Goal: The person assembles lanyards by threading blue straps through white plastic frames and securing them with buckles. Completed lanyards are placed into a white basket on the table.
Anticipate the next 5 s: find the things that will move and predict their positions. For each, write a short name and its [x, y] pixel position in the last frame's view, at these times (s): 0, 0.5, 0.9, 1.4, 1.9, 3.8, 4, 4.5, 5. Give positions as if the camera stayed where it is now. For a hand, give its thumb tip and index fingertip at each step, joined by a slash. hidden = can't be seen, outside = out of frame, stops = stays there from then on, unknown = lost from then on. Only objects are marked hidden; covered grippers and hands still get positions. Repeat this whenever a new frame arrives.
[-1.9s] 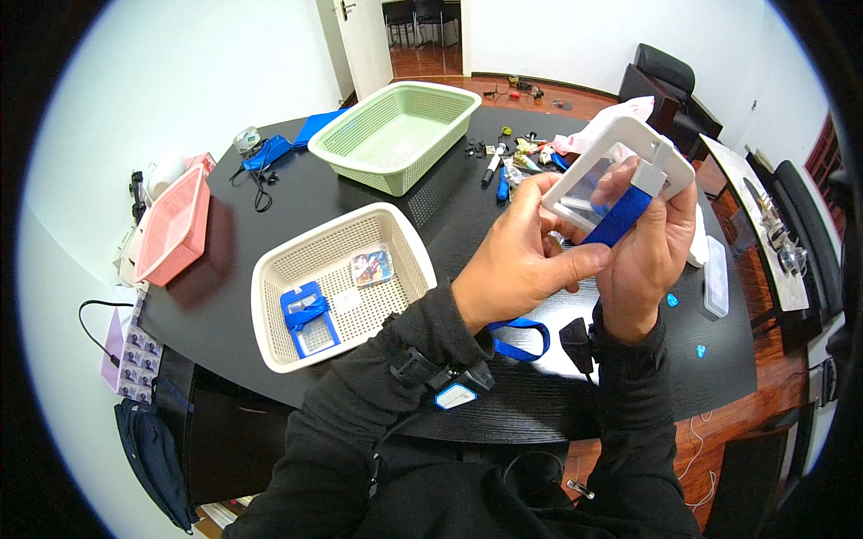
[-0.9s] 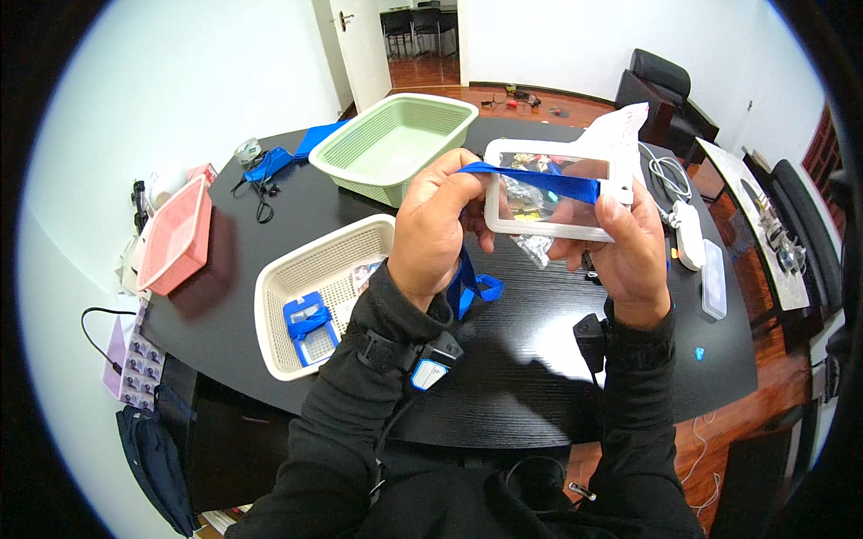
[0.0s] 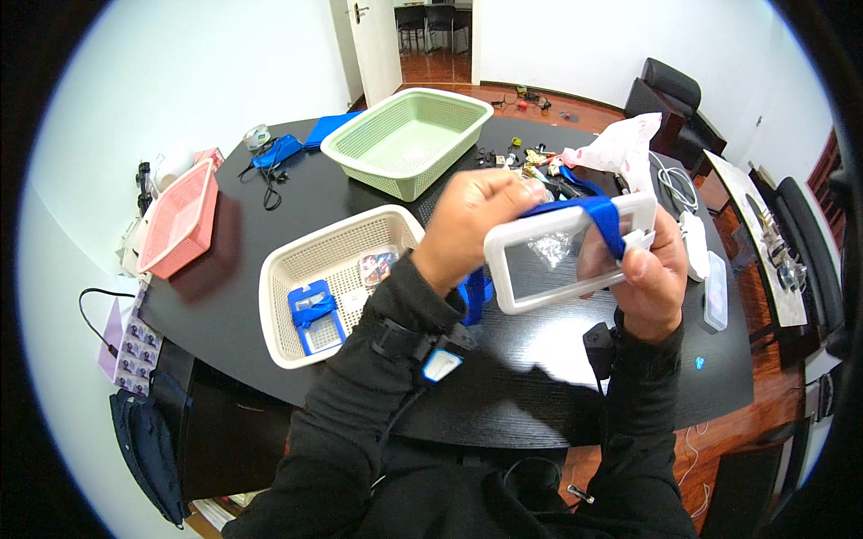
white badge holder with blue lanyard: [569, 251] [599, 187] [609, 179] [584, 240] [571, 275] [546, 248] [547, 250] [537, 241] [535, 232]
left hand: [538, 184]/[540, 212] [588, 231]/[587, 253] [604, 269]/[592, 313] [565, 248]/[608, 294] [477, 180]/[552, 228] [513, 181]/[546, 206] [524, 198]/[557, 195] [541, 229]/[560, 214] [534, 205]/[546, 187]
right hand: [635, 261]/[589, 216] [656, 212]/[637, 174] [644, 203]/[635, 179] [594, 274]/[590, 242] [594, 300]/[587, 277] [567, 277]/[568, 246] [568, 282]/[570, 252] [574, 259]/[562, 239] [575, 261]/[562, 227]

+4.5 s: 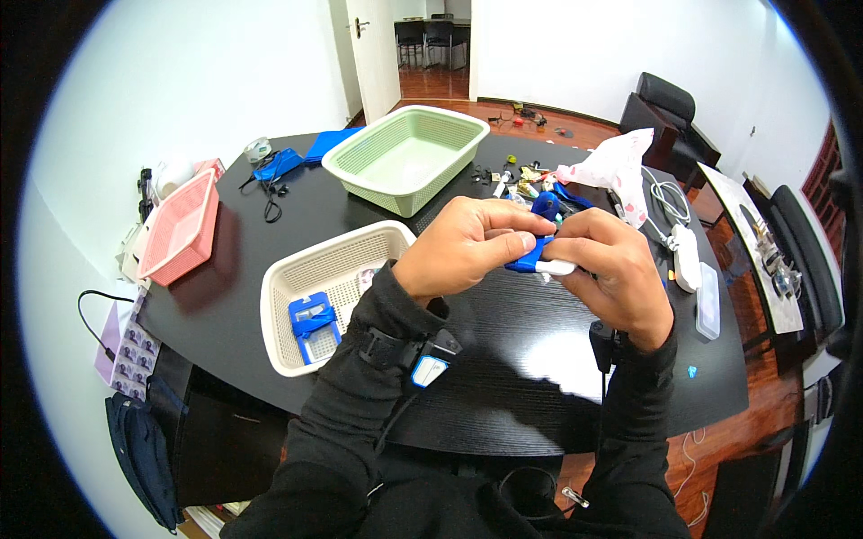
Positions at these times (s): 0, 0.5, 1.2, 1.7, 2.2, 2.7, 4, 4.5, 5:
white badge holder with blue lanyard: [529, 256] [526, 248] [549, 255] [548, 244] [570, 218] [563, 216] [554, 199] [557, 198] [551, 204]
left hand: [533, 244]/[551, 230] [526, 222]/[537, 204] [540, 233]/[556, 213] [537, 232]/[542, 184] [556, 243]/[562, 219] [569, 266]/[565, 241] [548, 241]/[541, 221] [549, 239]/[542, 213] [537, 228]/[540, 205]
right hand: [564, 272]/[552, 254] [565, 274]/[552, 242] [549, 236]/[566, 214] [561, 230]/[571, 221] [588, 222]/[601, 216] [580, 237]/[596, 233] [569, 223]/[576, 214] [556, 232]/[561, 207] [557, 228]/[559, 212]

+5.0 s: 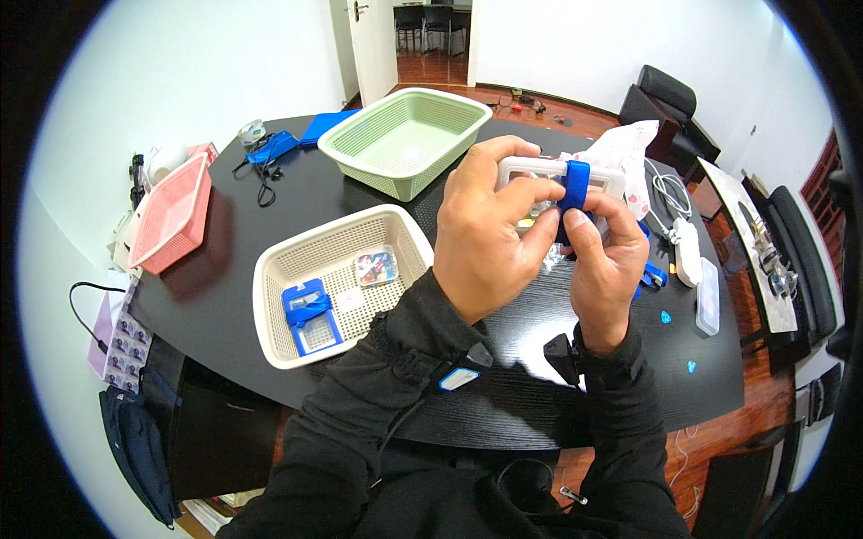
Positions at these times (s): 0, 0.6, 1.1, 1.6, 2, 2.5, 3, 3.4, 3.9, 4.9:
white badge holder with blue lanyard: [561, 191] [552, 205] [562, 210] [558, 214] [559, 217] [548, 211] [579, 216] [459, 230] [305, 301] [304, 316]
left hand: [546, 216]/[551, 192] [508, 186]/[503, 167] [536, 215]/[548, 183] [536, 201]/[530, 188] [522, 195]/[520, 158] [511, 186]/[517, 166] [553, 209]/[545, 166] [442, 238]/[434, 208] [288, 288]/[292, 258] [312, 265]/[311, 252]
right hand: [566, 217]/[569, 200] [582, 222]/[598, 193] [586, 224]/[612, 180] [568, 233]/[599, 193] [570, 236]/[607, 193] [561, 230]/[592, 192] [600, 224]/[636, 166] [604, 233]/[634, 142] [669, 202]/[691, 142] [709, 205]/[704, 196]

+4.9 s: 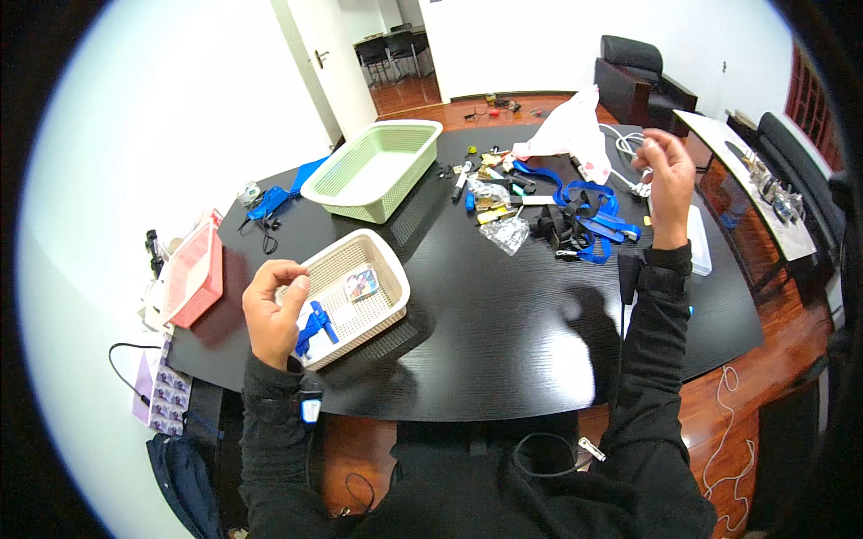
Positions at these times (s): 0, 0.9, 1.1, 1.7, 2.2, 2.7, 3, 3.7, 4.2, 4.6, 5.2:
blue badge holder with blue lanyard: [607, 229] [609, 220] [599, 202] [512, 202] [473, 215] [496, 236] [497, 224] [477, 170] [491, 181] [470, 224] [454, 196]
left hand: [299, 282]/[297, 274] [382, 211]/[389, 200] [407, 206]/[410, 200] [516, 241]/[509, 222] [457, 185]/[462, 176] [463, 222]/[478, 179] [467, 208]/[455, 190] [476, 182]/[471, 176] [494, 200]/[489, 195] [455, 192]/[443, 188] [467, 188]/[485, 197]
right hand: [646, 145]/[641, 138] [635, 207]/[633, 211] [635, 168]/[629, 180] [503, 170]/[508, 173] [487, 205]/[484, 197] [496, 221]/[496, 216] [500, 204]/[502, 200] [496, 175]/[496, 157] [501, 175]/[500, 164] [494, 206]/[495, 203] [509, 194]/[494, 170]

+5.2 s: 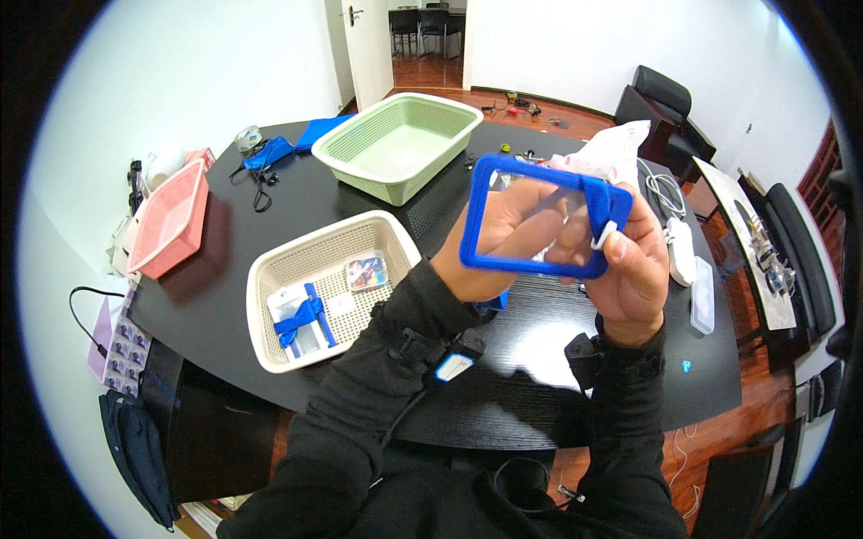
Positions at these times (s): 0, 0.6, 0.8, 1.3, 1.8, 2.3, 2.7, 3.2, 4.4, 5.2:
blue badge holder with blue lanyard: [542, 217] [613, 163] [608, 166] [568, 192] [546, 257] [576, 220] [584, 178] [585, 170] [570, 160] [545, 199]
left hand: [561, 213]/[564, 223] [592, 253]/[575, 282] [598, 265]/[578, 294] [518, 166]/[528, 242] [518, 185]/[527, 220] [538, 205]/[565, 195] [573, 230]/[576, 219] [585, 229]/[586, 212] [543, 205]/[534, 202] [503, 191]/[506, 216]
right hand: [614, 239]/[593, 201] [663, 200]/[657, 169] [654, 202]/[648, 166] [610, 215]/[607, 190] [580, 266]/[576, 237] [640, 218]/[611, 173] [651, 198]/[636, 164] [638, 201]/[630, 170] [603, 195]/[602, 184] [544, 222]/[558, 203]

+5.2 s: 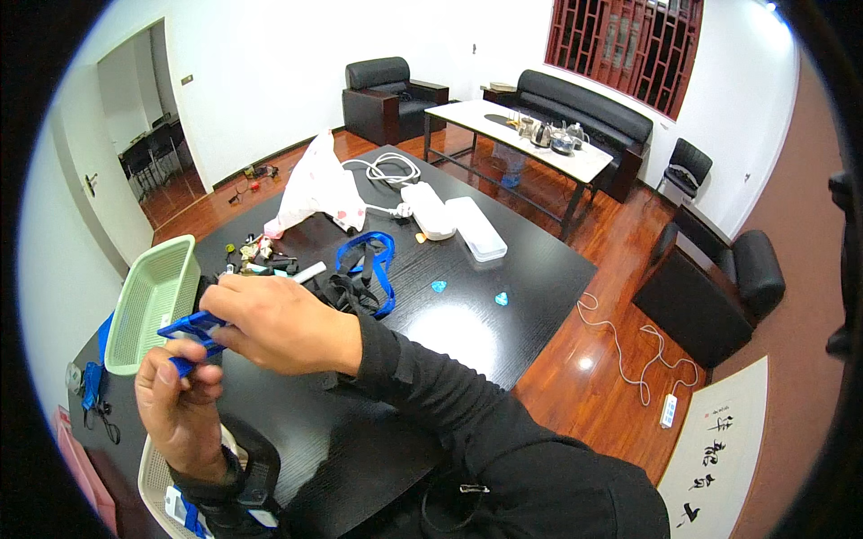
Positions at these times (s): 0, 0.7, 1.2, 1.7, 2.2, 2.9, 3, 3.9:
blue badge holder with blue lanyard: [200, 329] [223, 386] [223, 359] [232, 343] [226, 290] [211, 291] [217, 292] [244, 295]
left hand: [155, 364]/[180, 372] [175, 383]/[168, 302] [224, 366]/[222, 335] [233, 358]/[225, 338] [195, 322]/[192, 285] [225, 321]/[217, 313] [228, 321]/[217, 312] [241, 319]/[229, 305]
right hand: [224, 338]/[220, 315] [257, 371]/[252, 345] [233, 344]/[227, 321] [235, 314]/[209, 281] [246, 271]/[238, 261] [238, 281]/[227, 268] [237, 283]/[228, 269] [246, 279]/[242, 268]

